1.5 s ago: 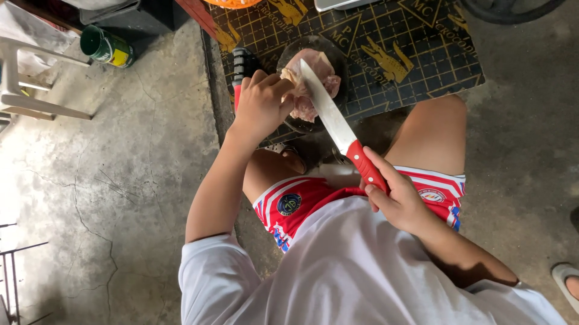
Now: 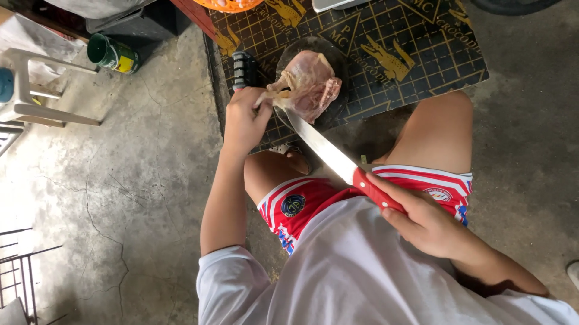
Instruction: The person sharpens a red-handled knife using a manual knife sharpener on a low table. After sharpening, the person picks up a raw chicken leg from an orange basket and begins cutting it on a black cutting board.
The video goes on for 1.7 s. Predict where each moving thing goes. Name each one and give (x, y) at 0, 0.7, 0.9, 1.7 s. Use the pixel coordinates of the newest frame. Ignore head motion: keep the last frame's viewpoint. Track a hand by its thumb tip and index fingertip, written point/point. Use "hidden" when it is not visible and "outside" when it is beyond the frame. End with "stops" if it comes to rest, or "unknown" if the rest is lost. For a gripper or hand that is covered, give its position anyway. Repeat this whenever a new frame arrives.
red-handled knife: (339, 164) (371, 83) (365, 66) (326, 60)
left hand: (268, 100)/(270, 100) (270, 127)/(269, 113) (272, 138)/(270, 125) (256, 154)/(249, 136)
right hand: (385, 204)/(366, 166) (399, 141)/(402, 111) (392, 103)/(390, 82) (395, 124)/(403, 127)

